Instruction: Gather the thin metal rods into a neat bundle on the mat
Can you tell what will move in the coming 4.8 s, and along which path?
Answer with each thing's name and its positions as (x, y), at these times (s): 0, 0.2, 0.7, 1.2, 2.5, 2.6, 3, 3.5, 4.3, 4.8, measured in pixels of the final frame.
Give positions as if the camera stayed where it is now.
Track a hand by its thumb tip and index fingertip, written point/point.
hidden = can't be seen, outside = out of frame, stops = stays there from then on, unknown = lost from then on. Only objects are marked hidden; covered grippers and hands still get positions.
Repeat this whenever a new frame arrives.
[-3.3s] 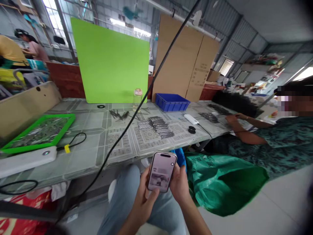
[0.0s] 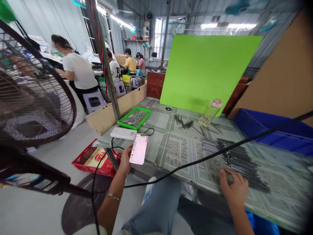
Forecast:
left hand: (133, 148)/(137, 144) (134, 153)/(137, 144) (134, 153)/(136, 146) (134, 151)/(134, 146) (135, 156)/(131, 141) (137, 157)/(131, 141) (134, 156)/(131, 142) (134, 155)/(131, 142) (134, 153)/(131, 141) (134, 151)/(132, 141)
right hand: (221, 171)/(222, 170) (220, 171)/(222, 170) (219, 171)/(221, 171) (218, 171)/(221, 171) (218, 171)/(220, 171) (218, 171)/(220, 171) (218, 171)/(220, 171) (218, 171)/(220, 171) (149, 163)/(146, 156) (147, 166)/(146, 154)

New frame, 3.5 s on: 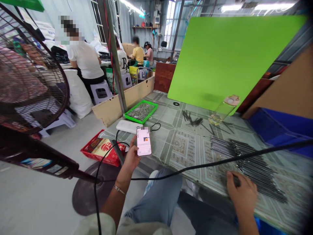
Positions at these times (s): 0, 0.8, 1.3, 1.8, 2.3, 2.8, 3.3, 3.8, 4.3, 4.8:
left hand: (140, 150)/(136, 136) (139, 148)/(136, 136) (140, 146)/(137, 136) (144, 137)/(145, 136) (143, 134)/(143, 139) (139, 150)/(146, 139) (148, 141)/(147, 128) (143, 143)/(144, 131) (140, 152)/(145, 136) (141, 149)/(144, 137)
right hand: (228, 174)/(229, 174) (154, 159)/(151, 152) (152, 161)/(151, 150) (182, 160)/(188, 152) (222, 174)/(234, 169) (218, 173)/(221, 170) (218, 173)/(220, 171) stops

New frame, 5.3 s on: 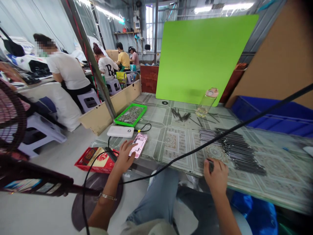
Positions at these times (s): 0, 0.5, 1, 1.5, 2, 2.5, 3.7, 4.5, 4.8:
left hand: (134, 152)/(138, 145) (139, 162)/(137, 152) (134, 160)/(132, 159) (131, 160)/(132, 160) (131, 160)/(132, 158) (130, 158)/(129, 151) (140, 157)/(132, 146) (135, 155)/(132, 148) (137, 154)/(135, 150)

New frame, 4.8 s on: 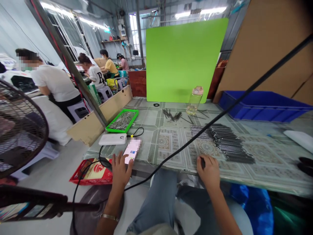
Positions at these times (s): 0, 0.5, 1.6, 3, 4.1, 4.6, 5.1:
right hand: (198, 159)/(198, 158) (198, 158)/(197, 158) (198, 159)/(198, 159) (176, 154)/(174, 151) (136, 154)/(132, 147) (131, 160)/(130, 149) (130, 171)/(128, 165)

